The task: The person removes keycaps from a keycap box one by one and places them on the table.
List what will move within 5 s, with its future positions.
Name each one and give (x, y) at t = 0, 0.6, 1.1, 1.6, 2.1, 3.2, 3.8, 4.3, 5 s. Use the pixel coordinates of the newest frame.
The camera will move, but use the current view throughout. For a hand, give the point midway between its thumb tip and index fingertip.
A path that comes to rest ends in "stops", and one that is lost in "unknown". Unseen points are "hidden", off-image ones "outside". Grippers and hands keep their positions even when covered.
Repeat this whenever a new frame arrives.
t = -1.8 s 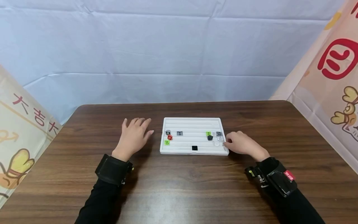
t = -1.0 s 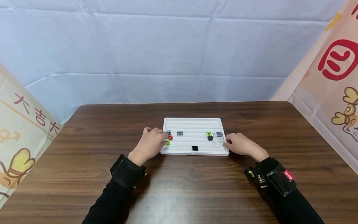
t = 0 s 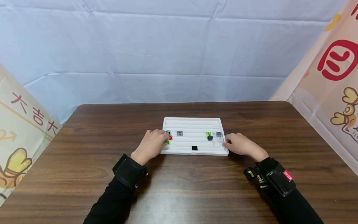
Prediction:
lime green keycap: (167, 142) (166, 142) (166, 142) (165, 139) (164, 146) (165, 157) stops
left hand: (172, 143) (172, 142) (172, 140) (171, 139) (170, 146) (170, 156) (170, 158) (168, 158) (164, 157)

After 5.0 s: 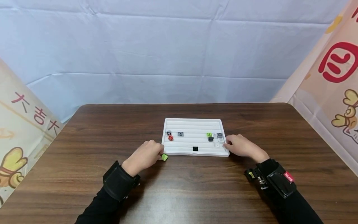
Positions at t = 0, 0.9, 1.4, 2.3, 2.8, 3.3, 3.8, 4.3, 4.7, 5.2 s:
left hand: (165, 157) (169, 157) (168, 156) (169, 156) (170, 154) (176, 145) (178, 138) stops

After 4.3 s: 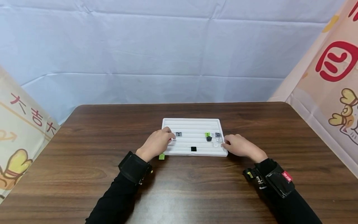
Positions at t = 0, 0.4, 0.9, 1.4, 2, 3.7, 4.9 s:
left hand: (177, 140) (176, 141) (175, 141) (175, 141) (174, 141) (176, 138) (177, 157)

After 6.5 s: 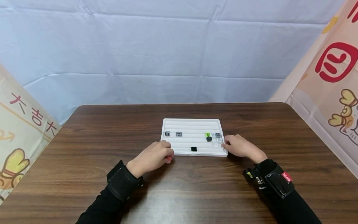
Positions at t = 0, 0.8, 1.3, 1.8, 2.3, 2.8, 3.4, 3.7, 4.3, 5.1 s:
left hand: (175, 160) (171, 159) (173, 158) (173, 158) (172, 158) (171, 153) (169, 150) (169, 149) (174, 135) (173, 134)

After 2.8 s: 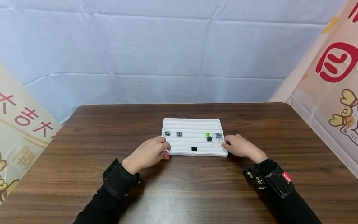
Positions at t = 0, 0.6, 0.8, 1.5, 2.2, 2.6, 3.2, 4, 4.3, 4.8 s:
left hand: (172, 153) (169, 149) (169, 148) (174, 135) (173, 133) (173, 134) (173, 135) (173, 137) (173, 136) (175, 139)

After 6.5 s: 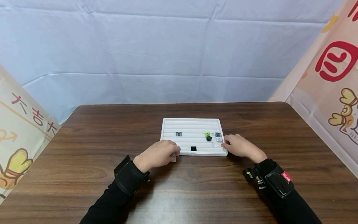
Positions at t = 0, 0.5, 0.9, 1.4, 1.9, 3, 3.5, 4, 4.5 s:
left hand: (180, 159) (179, 160) (179, 158) (178, 156) (178, 155) (178, 157) (176, 149) (174, 147) (174, 145)

